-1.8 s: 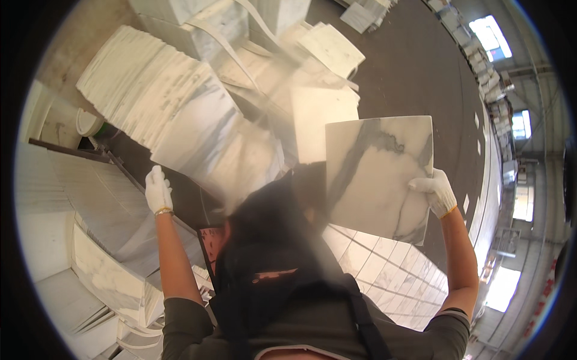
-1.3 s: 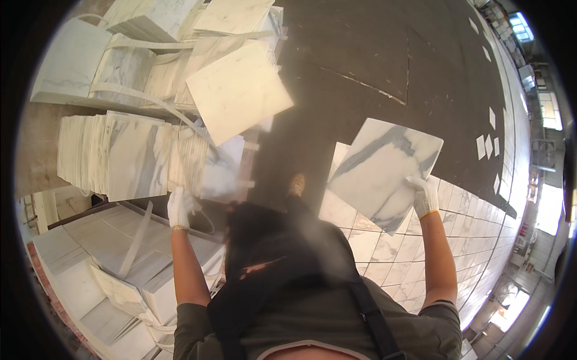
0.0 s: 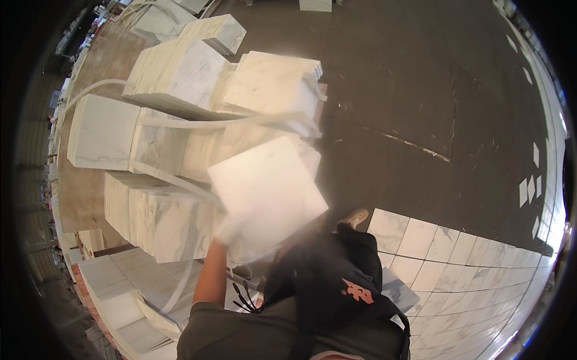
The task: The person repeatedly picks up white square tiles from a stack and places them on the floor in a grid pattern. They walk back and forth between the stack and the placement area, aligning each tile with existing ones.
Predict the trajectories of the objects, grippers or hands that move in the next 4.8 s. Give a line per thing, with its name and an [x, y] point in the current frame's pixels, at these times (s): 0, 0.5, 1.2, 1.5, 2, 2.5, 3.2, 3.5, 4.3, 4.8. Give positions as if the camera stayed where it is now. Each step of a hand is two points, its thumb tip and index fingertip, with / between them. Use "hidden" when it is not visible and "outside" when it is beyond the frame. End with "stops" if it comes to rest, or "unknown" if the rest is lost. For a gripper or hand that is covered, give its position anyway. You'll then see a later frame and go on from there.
white marble tile with bold grey veins: [395, 292] [412, 247] [478, 193] [469, 196] [503, 164] [526, 150] [530, 144] [521, 94] [543, 126] [552, 142]
plain white marble tile: [268, 192] [321, 146] [423, 61] [456, 52] [474, 69] [495, 69] [518, 74] [522, 76] [539, 84] [541, 89]
left hand: [248, 217]/[252, 212] [267, 173]/[272, 168] [407, 57]/[403, 55] [443, 46]/[439, 44] [460, 52]/[459, 56] [486, 58]/[484, 61] [512, 68]/[510, 69] [518, 74]/[515, 74] [536, 81]/[535, 81] [538, 85]/[536, 85]
right hand: [390, 312]/[394, 310] [417, 260]/[416, 262] [483, 200]/[481, 204] [473, 202]/[469, 208] [510, 170]/[507, 172] [530, 151]/[529, 155] [535, 149]/[534, 151] [544, 136]/[543, 138] [549, 139]/[548, 141] [555, 141]/[554, 143]

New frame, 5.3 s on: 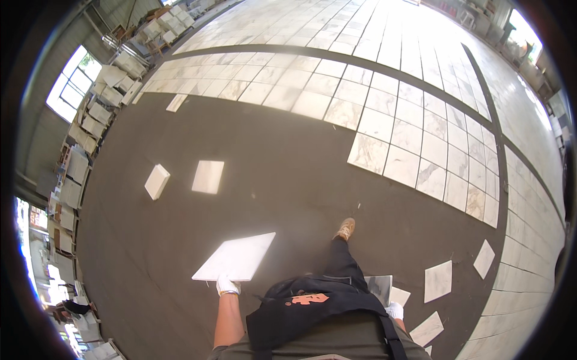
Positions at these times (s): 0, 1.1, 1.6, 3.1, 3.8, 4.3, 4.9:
white marble tile with bold grey veins: [378, 292] [389, 199] [380, 198] [367, 164] stops
plain white marble tile: [235, 257] [286, 137] [320, 121] [323, 148] [334, 141] stops
left hand: [225, 269]/[227, 265] [276, 145]/[275, 147] [311, 127]/[313, 131] [303, 149]/[303, 153] [313, 143]/[312, 145] stops
right hand: [383, 310]/[387, 308] [392, 202]/[395, 203] [382, 201]/[386, 201] [339, 164]/[337, 169] [351, 150]/[349, 154] [349, 151]/[349, 159] [349, 155]/[350, 163]

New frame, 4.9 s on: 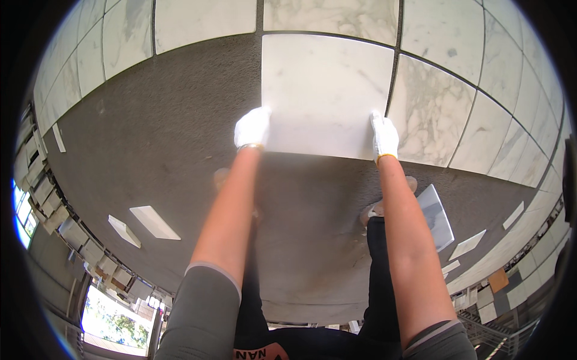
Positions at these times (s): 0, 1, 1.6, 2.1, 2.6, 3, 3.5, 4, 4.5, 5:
white marble tile with bold grey veins: [433, 219] [433, 219] [433, 219] [433, 219] [433, 219] [433, 219] [433, 219] [419, 225] [438, 244] [457, 289]
left hand: [271, 111]/[265, 114] [276, 123]/[255, 105] [273, 122]/[254, 103] [269, 116]/[255, 103] [267, 118]/[256, 102] [273, 118]/[261, 106] [258, 164]/[254, 157] [283, 230]/[281, 218] [260, 267]/[257, 251] [278, 258]/[271, 216]
right hand: [374, 112]/[376, 120] [384, 134]/[385, 127] [390, 142]/[388, 132] [372, 155]/[375, 141] [371, 141]/[377, 128] [371, 140]/[376, 129] [431, 236]/[462, 218] [400, 256]/[408, 248] [438, 270]/[441, 257] [460, 348]/[477, 313]

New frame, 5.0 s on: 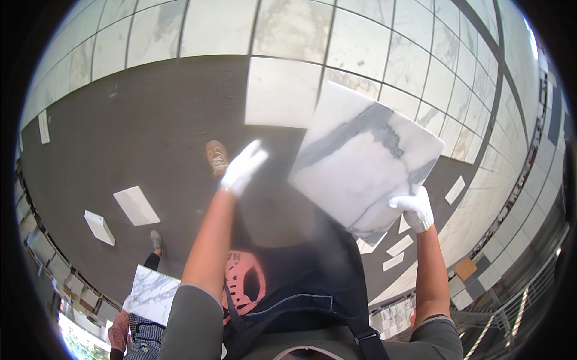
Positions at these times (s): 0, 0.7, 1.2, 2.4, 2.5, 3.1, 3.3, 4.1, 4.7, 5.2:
white marble tile with bold grey veins: [365, 162] [206, 171] [233, 190] [210, 176] [211, 181] [213, 146] [205, 125] [214, 92] stops
left hand: [264, 154]/[257, 143] [153, 152]/[162, 159] [164, 179]/[169, 160] [182, 237]/[178, 211] [181, 246]/[175, 213] [168, 149]/[176, 147] [171, 129]/[174, 130] [183, 94]/[185, 96] [187, 96]/[182, 98] [187, 104]/[180, 96]
right hand: [392, 203]/[393, 184] [270, 198]/[277, 174] [319, 250]/[315, 198] [277, 204]/[269, 202] [281, 212]/[278, 201] [250, 156]/[256, 146] [239, 127]/[245, 124] [244, 94]/[249, 95] [243, 94]/[253, 97] [242, 96]/[256, 97]

